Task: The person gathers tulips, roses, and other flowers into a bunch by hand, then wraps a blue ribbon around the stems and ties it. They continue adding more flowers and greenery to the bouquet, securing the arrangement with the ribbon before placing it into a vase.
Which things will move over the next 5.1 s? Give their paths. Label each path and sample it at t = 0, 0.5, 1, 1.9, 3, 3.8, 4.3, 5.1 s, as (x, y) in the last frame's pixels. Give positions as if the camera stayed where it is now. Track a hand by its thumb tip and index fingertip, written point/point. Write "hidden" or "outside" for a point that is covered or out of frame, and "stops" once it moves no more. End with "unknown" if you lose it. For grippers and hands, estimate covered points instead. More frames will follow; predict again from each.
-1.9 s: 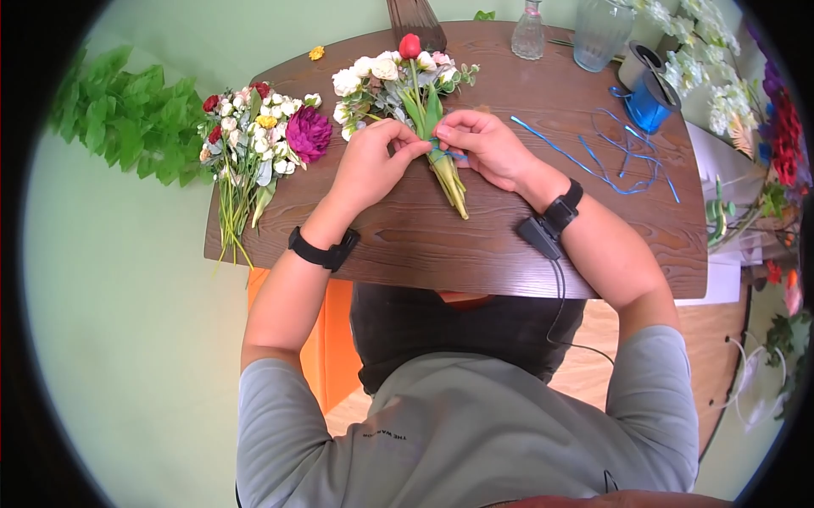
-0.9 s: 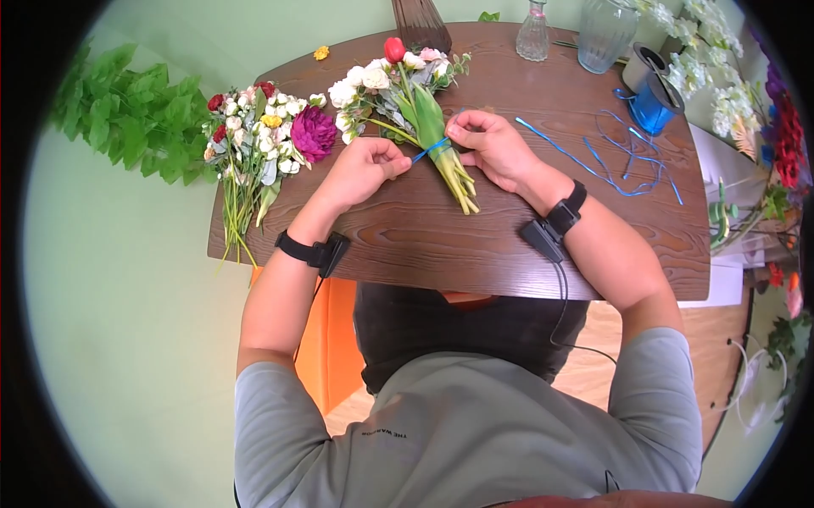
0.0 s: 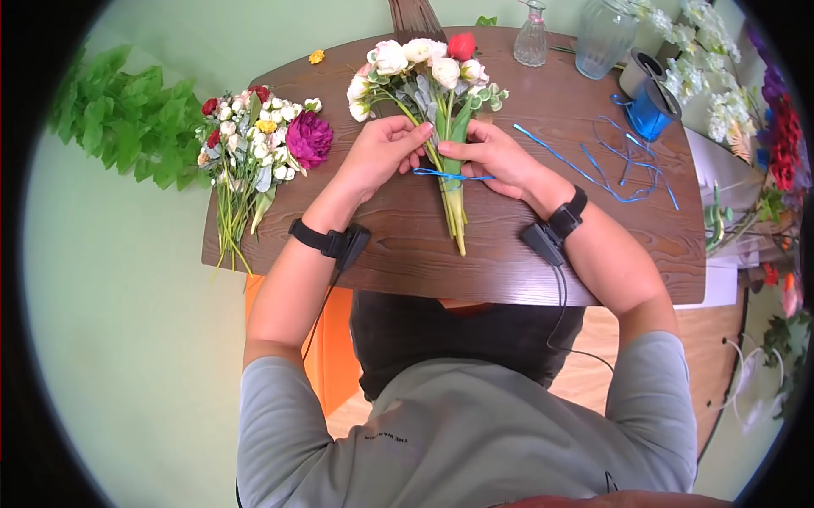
ribbon-tied bouquet with red tulip: (432, 108) (438, 95) (417, 82) outside outside outside stops
left hand: (429, 128)/(426, 144) (409, 103)/(428, 104) (406, 115)/(415, 111) (416, 123)/(422, 118) (417, 121)/(425, 118) (417, 122)/(426, 119) (415, 122)/(423, 119) (416, 109)/(425, 107)

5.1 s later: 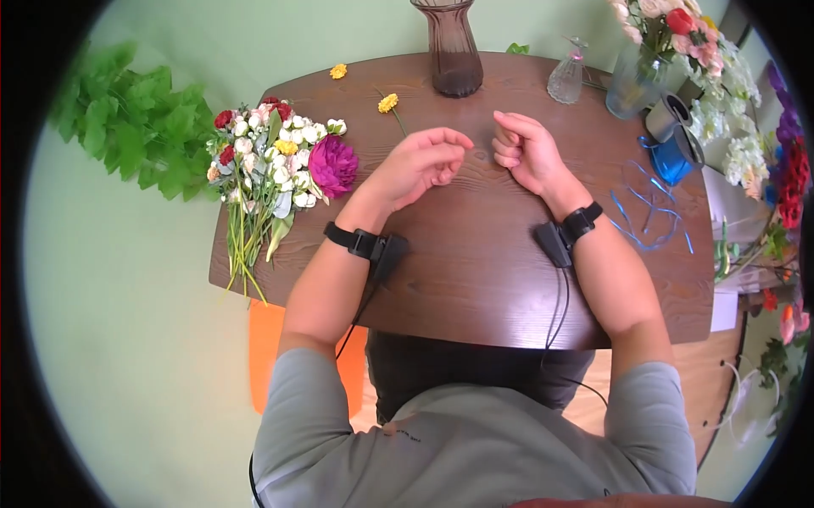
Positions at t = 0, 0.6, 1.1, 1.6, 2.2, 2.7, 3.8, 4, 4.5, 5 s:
pale pink two-bloom rose stem: hidden hidden hidden (225, 212) (202, 167) (441, 82) (476, 87) (476, 85) (477, 83) (482, 80)
pale pink three-bloom rose stem: hidden hidden hidden hidden hidden hidden (239, 174) (239, 179) (241, 170) (229, 157)
left hand: (460, 150)/(468, 148) (392, 166)/(380, 170) (263, 175)/(258, 166) (235, 231)/(231, 239) (206, 173)/(207, 173) (448, 95)/(449, 86) (245, 199)/(246, 202) (243, 194)/(243, 194) (245, 181)/(242, 179) (224, 170)/(219, 169)
right hand: (500, 113)/(521, 136) (499, 114)/(522, 136) (499, 113)/(520, 136) (499, 114)/(520, 135) (499, 115)/(519, 136) (474, 146)/(453, 153) (483, 125)/(471, 152) (484, 125)/(472, 150) (485, 124)/(475, 150) (488, 124)/(466, 133)

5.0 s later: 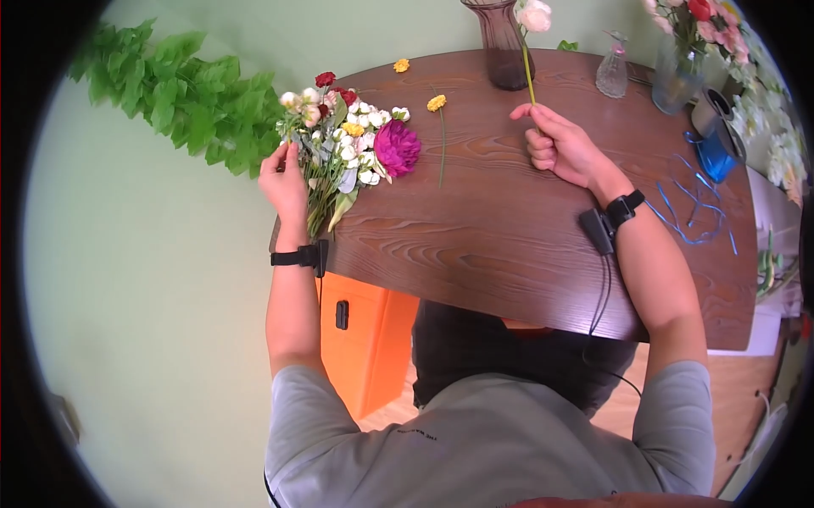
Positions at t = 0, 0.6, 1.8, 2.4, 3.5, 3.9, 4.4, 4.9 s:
pale pink three-bloom rose stem: (299, 135) (461, 81) (510, 67) (506, 73) (502, 77) (505, 73) stops
red two-bloom flower stem: (323, 110) (323, 110) (323, 110) (323, 110) (312, 112) (373, 75) (508, 63) (501, 53)
left hand: (294, 145)/(289, 145) (474, 94)/(474, 90) (520, 80)/(521, 78) (392, 104)/(391, 95) (317, 139)/(316, 139) (413, 110)/(411, 103) (532, 104)/(529, 102) (528, 94)/(522, 93)

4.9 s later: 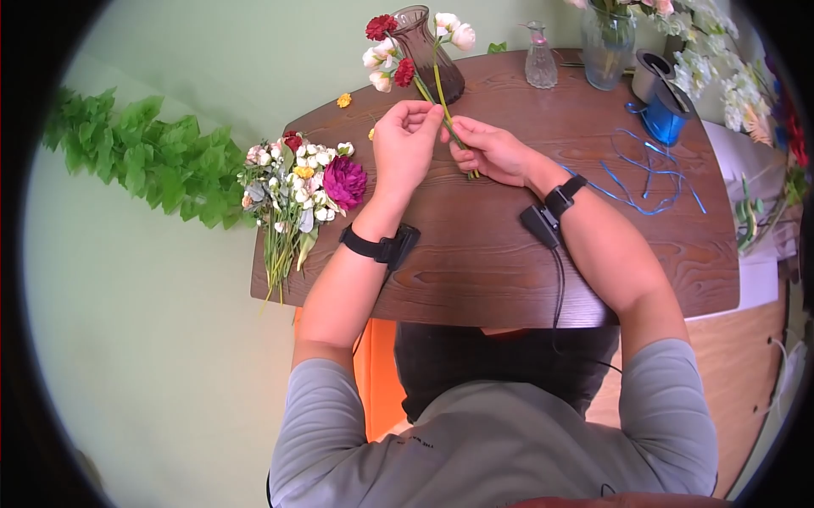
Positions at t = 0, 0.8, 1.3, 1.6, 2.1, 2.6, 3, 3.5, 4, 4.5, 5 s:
white rosebud bunch with gray leaves: hidden (300, 198) (300, 198) (300, 198) (289, 197) (268, 192) (245, 163) (362, 82) (414, 68) (409, 69) (408, 69)
left hand: (441, 109)/(437, 109) (439, 120)/(443, 119) (290, 191)/(287, 186) (292, 242)/(285, 243) (292, 234)/(284, 233) (263, 217)/(253, 211) (261, 189)/(269, 184) (392, 110)/(400, 115) (448, 102)/(442, 107) (449, 106)/(446, 114) (444, 111)/(451, 118)

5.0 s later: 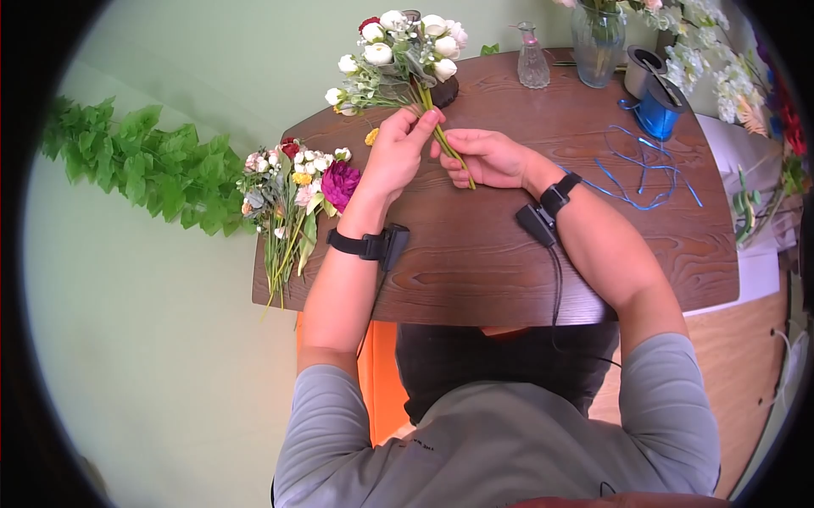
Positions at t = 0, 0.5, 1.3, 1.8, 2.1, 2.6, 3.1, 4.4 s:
white rosebud bunch with gray leaves: (401, 74) (406, 65) (418, 65) (413, 65) (409, 68) (406, 65) (398, 75) (366, 91)
yellow carnation stem: (296, 192) (296, 192) (296, 192) (296, 192) (294, 192) (236, 164) (406, 76) (393, 84)
left hand: (437, 114)/(444, 120) (431, 119)/(435, 113) (278, 227)/(272, 226) (287, 229)/(283, 230) (282, 224)/(280, 226) (256, 191)/(256, 189) (442, 126)/(437, 118) (438, 122)/(441, 125)
right hand: (448, 136)/(439, 153) (448, 127)/(447, 143) (451, 119)/(447, 131) (452, 119)/(446, 129) (453, 119)/(447, 129) (452, 119)/(448, 130) (451, 120)/(444, 130) (446, 136)/(436, 151)

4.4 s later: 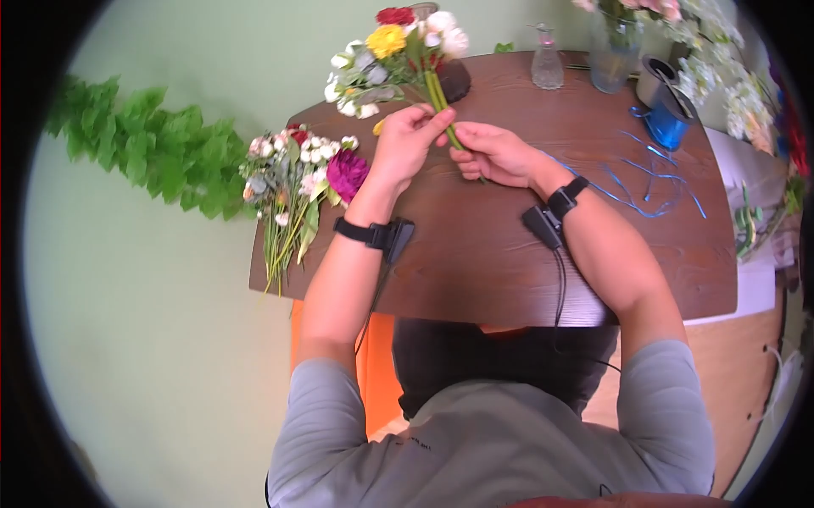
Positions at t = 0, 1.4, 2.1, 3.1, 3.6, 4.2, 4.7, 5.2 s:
yellow carnation stem: (410, 74) (434, 64) (426, 64) (408, 70) (421, 65) stops
red carnation stem: (296, 140) (282, 161) (333, 101) (392, 90) (409, 77) stops
white rosebud sprig with greenery: hidden (298, 160) (298, 160) (298, 160) (298, 160) (294, 172) (285, 169) (281, 158)
left hand: (452, 116)/(454, 119) (283, 195)/(279, 196) (368, 149)/(365, 141) (447, 123)/(443, 126) (323, 159)/(324, 162) (292, 216)/(289, 218) (279, 210)/(277, 211) (267, 202)/(265, 201)

